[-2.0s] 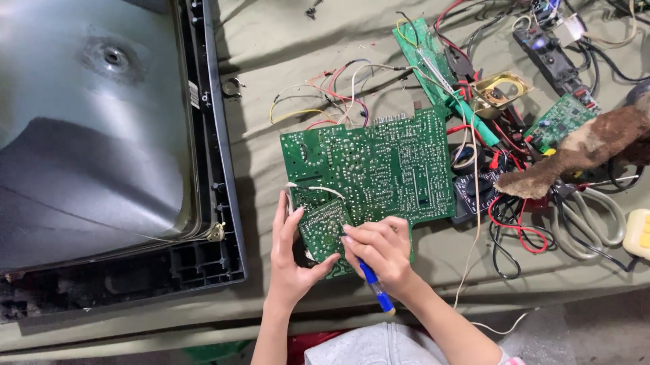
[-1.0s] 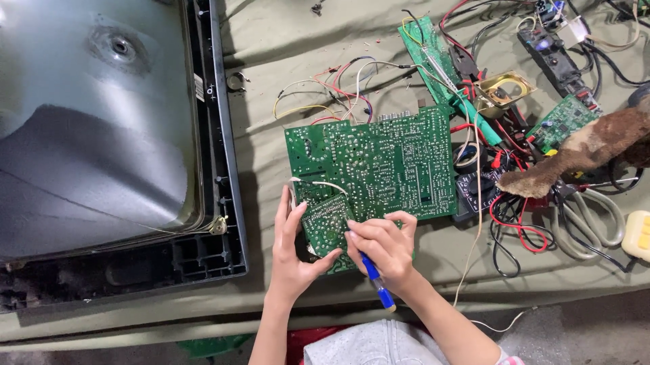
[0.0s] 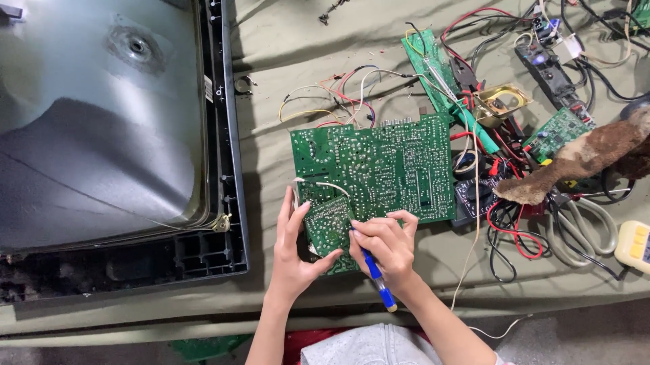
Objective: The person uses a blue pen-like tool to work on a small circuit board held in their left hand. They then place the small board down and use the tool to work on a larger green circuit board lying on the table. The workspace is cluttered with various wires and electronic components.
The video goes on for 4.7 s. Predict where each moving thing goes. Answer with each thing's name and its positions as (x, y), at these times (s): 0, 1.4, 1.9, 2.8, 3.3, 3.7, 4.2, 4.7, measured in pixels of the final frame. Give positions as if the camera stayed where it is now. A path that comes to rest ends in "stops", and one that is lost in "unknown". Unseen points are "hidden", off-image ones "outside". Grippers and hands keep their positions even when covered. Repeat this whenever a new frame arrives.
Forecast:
blue pen-like tool: (375, 273) (376, 271) (375, 269) (386, 260) (386, 259) (385, 258) (390, 262) (382, 266)

